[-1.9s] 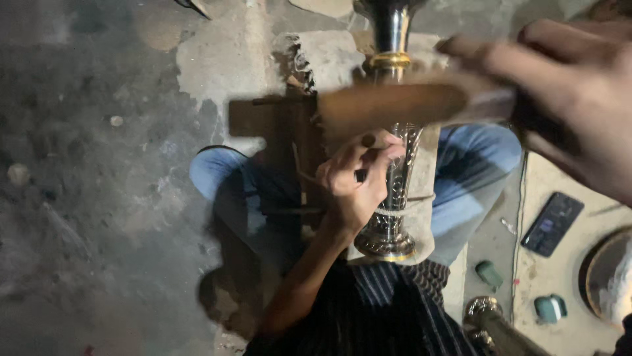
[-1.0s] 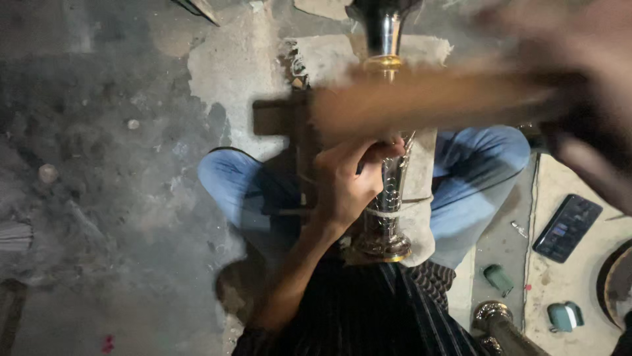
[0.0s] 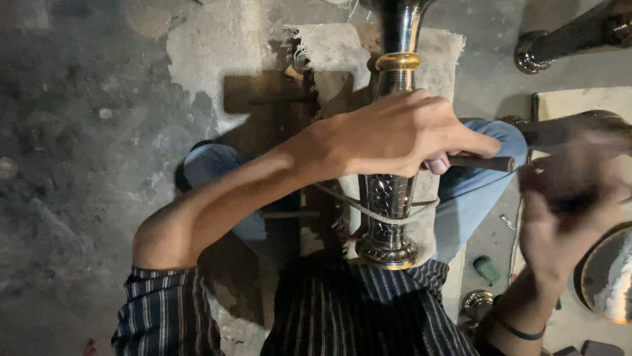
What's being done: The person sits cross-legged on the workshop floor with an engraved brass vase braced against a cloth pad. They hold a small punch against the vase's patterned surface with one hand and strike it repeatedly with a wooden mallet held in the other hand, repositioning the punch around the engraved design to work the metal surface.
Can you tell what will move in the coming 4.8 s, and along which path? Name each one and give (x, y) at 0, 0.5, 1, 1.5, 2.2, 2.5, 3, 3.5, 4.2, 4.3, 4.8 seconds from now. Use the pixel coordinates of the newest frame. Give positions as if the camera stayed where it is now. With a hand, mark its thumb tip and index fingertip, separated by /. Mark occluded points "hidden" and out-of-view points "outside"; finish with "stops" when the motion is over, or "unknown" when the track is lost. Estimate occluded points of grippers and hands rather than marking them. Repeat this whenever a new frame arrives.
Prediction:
wooden mallet: (578, 166) (588, 155) (569, 208) (580, 213) (551, 158) (554, 101) (563, 81) (574, 56) (546, 115) (599, 124) (587, 173)
small metal punch: (474, 162) (473, 147) (470, 175) (474, 164) (457, 150) (439, 128) (374, 120) (325, 113) (448, 131) (452, 132) (470, 158)
left hand: (443, 160)/(499, 146) (432, 148)/(485, 132) (444, 159)/(491, 162) (441, 162)/(493, 150) (428, 147)/(474, 132) (405, 134)/(437, 117) (379, 130)/(385, 126) (356, 123)/(346, 113) (421, 138)/(444, 117) (419, 138)/(441, 122) (423, 145)/(475, 142)
right hand: (525, 188)/(591, 172) (531, 175)/(588, 149) (502, 189)/(611, 190) (525, 199)/(625, 203) (538, 177)/(586, 146) (557, 145)/(544, 71) unknown

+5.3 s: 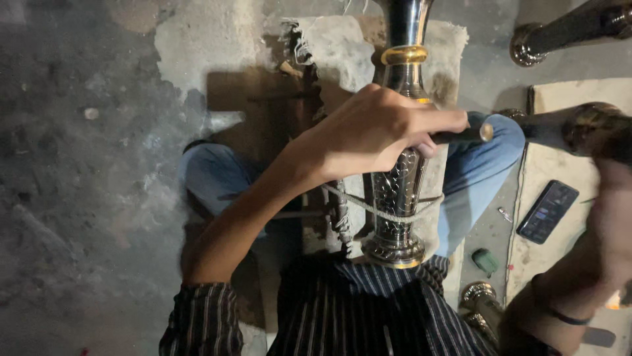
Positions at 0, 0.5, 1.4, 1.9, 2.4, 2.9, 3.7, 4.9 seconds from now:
wooden mallet: (614, 143) (604, 127) (386, 54) (414, 77) (520, 76) (535, 130) (575, 32) (529, 66)
small metal punch: (459, 135) (459, 131) (360, 130) (365, 141) (423, 127) (413, 127) (403, 123) (368, 144)
left hand: (422, 139)/(458, 124) (415, 133)/(452, 120) (378, 137)/(380, 140) (384, 144)/(373, 144) (402, 140)/(418, 116) (398, 129)/(426, 116) (398, 136)/(411, 118) (387, 155)/(382, 152)
right hand: (573, 148)/(598, 120) (580, 135)/(574, 107) (494, 42)/(403, 5) (505, 58)/(410, 19) (560, 101)/(542, 53) (534, 161)/(552, 119) (524, 96)/(500, 33) (472, 104)/(502, 83)

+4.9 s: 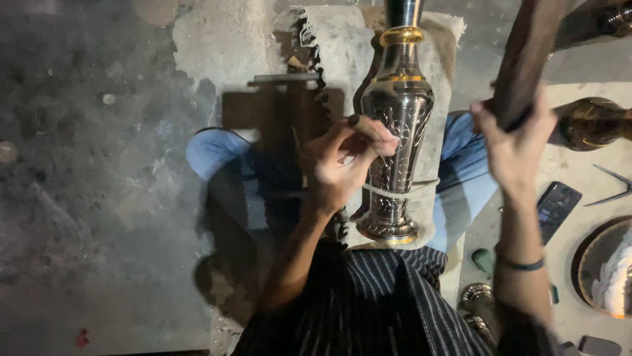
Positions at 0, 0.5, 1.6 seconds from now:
wooden mallet: (525, 59) (410, 82) (386, 113)
small metal punch: (367, 130) (383, 128) (377, 146)
right hand: (470, 97)/(500, 77) (494, 87)/(463, 29) (473, 90)/(409, 57)

